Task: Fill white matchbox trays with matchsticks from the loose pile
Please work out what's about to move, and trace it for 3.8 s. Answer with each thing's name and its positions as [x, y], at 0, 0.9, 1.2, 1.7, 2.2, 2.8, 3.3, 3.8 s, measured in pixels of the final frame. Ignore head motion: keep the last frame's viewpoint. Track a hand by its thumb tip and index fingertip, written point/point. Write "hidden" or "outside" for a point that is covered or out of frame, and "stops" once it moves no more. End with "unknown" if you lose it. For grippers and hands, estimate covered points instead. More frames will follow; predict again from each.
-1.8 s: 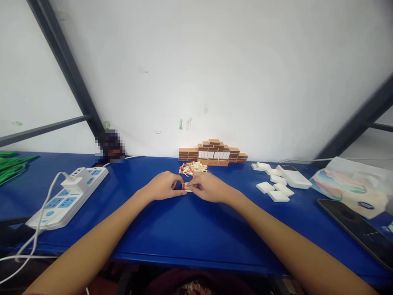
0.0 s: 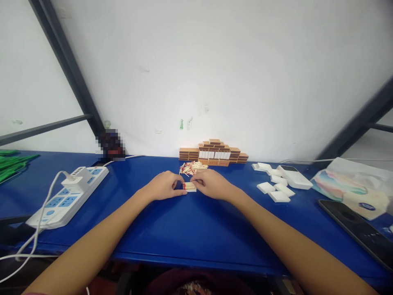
white matchbox tray filled with matches: [190, 187] [191, 185] [188, 173] [189, 173] [190, 173] [194, 172] stops
brown matchbox sleeve: [235, 149] [238, 149] [226, 151] [201, 170] [200, 170] [190, 182] [192, 173] [192, 173]
left hand: [188, 193]/[184, 187] [189, 191]/[185, 186] [187, 180]/[184, 176] [187, 181]/[184, 176] [189, 183]/[186, 177] [192, 195]/[192, 174] [191, 179]/[190, 168] [192, 181]/[191, 172]
right hand: [197, 182]/[194, 187] [243, 147]/[245, 150] [231, 151]/[233, 154] [204, 171]/[207, 175] [203, 172]/[201, 164] [193, 178]/[184, 173] [196, 174]/[191, 172] [195, 175]/[188, 172]

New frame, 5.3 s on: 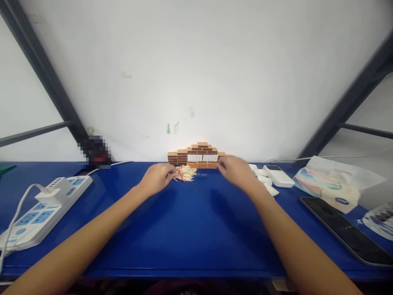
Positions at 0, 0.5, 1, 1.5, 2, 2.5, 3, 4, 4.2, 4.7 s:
white matchbox tray: [252, 167] [252, 165] [221, 158] [181, 196] stops
small bunch of red-tipped matchsticks: hidden hidden hidden hidden hidden hidden [193, 181] [182, 187] stops
left hand: [176, 173]/[174, 176] [166, 177]/[163, 179] [171, 183]/[169, 183] [180, 205]/[178, 193] [179, 203]/[175, 195] [179, 202]/[176, 195] [179, 202]/[176, 195] [177, 187]/[177, 186] [176, 188]/[177, 188] [168, 181]/[169, 183]
right hand: [219, 165]/[220, 169] [255, 169]/[253, 167] [223, 164]/[224, 167] [188, 186]/[188, 187] [190, 181]/[193, 182] [195, 181]/[197, 182] [194, 182]/[197, 183] [192, 186]/[193, 188] [191, 186]/[193, 189] [189, 189]/[192, 190]

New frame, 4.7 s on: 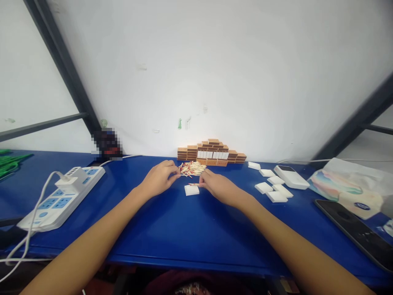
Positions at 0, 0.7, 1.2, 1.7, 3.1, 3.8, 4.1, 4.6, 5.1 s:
small bunch of red-tipped matchsticks: [194, 184] [193, 189] [191, 190] [191, 190] [191, 191] [190, 189] [190, 186] [191, 173] [189, 191]
left hand: [179, 176]/[179, 177] [183, 180]/[182, 183] [186, 183]/[185, 186] [186, 181]/[184, 183] [185, 179]/[184, 182] [184, 174]/[183, 177] [185, 173]/[184, 175] [192, 182]/[190, 179] [190, 198]/[187, 189]
right hand: [200, 184]/[202, 185] [197, 186]/[199, 186] [197, 187]/[199, 188] [198, 184]/[204, 187] [195, 190]/[198, 193] [189, 189]/[191, 191] [187, 185]/[189, 189] [193, 174]/[195, 177] [195, 191]/[194, 191]

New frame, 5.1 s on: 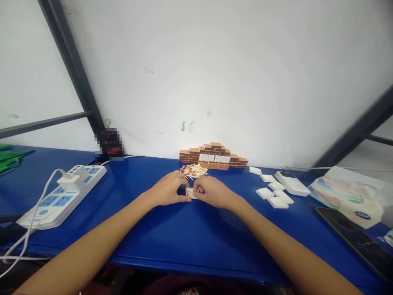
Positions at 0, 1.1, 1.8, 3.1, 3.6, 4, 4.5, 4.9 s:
white matchbox tray: [192, 193] [193, 184] [193, 188] [193, 190] stops
left hand: [192, 201]/[189, 191] [192, 192]/[189, 182] [194, 196]/[192, 187] [191, 196]/[189, 189] [191, 196]/[187, 189] [190, 199]/[188, 191] stops
right hand: [197, 193]/[196, 194] [205, 177]/[207, 180] [197, 191]/[199, 189] [204, 176]/[207, 180] [204, 181]/[208, 184] [197, 176]/[194, 179] [193, 176]/[191, 179] [193, 177]/[190, 178]

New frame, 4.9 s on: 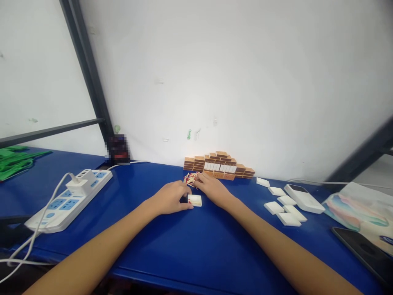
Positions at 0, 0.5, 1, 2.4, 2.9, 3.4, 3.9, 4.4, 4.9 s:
white matchbox tray: [195, 200] [190, 190] [179, 191] [184, 194] [187, 195] [188, 196] [190, 196] [190, 197] [193, 203]
small bunch of red-tipped matchsticks: hidden hidden hidden [188, 184] [188, 190] [189, 196] hidden hidden hidden
small bunch of red-tipped matchsticks: hidden hidden hidden hidden hidden [201, 187] [202, 188] [192, 196] [193, 201]
left hand: [192, 207]/[189, 200] [189, 196]/[187, 188] [179, 194]/[177, 191] [182, 201]/[178, 194] [185, 201]/[181, 194] [187, 203]/[184, 195] [188, 203]/[183, 195] [189, 204]/[185, 196] [190, 210]/[187, 202]
right hand: [197, 186]/[195, 187] [196, 185]/[192, 184] [196, 186]/[192, 185] [192, 185]/[194, 186] [193, 189]/[195, 190] [206, 186]/[209, 189] [206, 189]/[209, 192] [198, 192]/[200, 194] [196, 199]/[198, 198]

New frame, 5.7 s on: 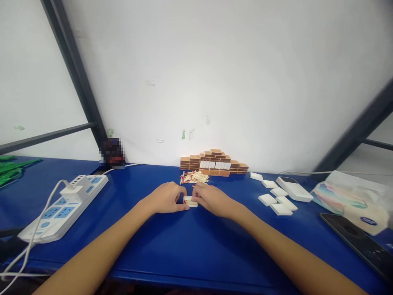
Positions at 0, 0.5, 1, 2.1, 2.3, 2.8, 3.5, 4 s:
small bunch of red-tipped matchsticks: hidden hidden [203, 184] [208, 178] [202, 179] [193, 195] [193, 198] [194, 200]
right hand: [193, 198]/[196, 199] [210, 180]/[212, 183] [205, 186]/[208, 187] [213, 177]/[214, 180] [209, 179]/[209, 183] [198, 194]/[199, 197] [196, 196]/[191, 198] [196, 195]/[197, 197]

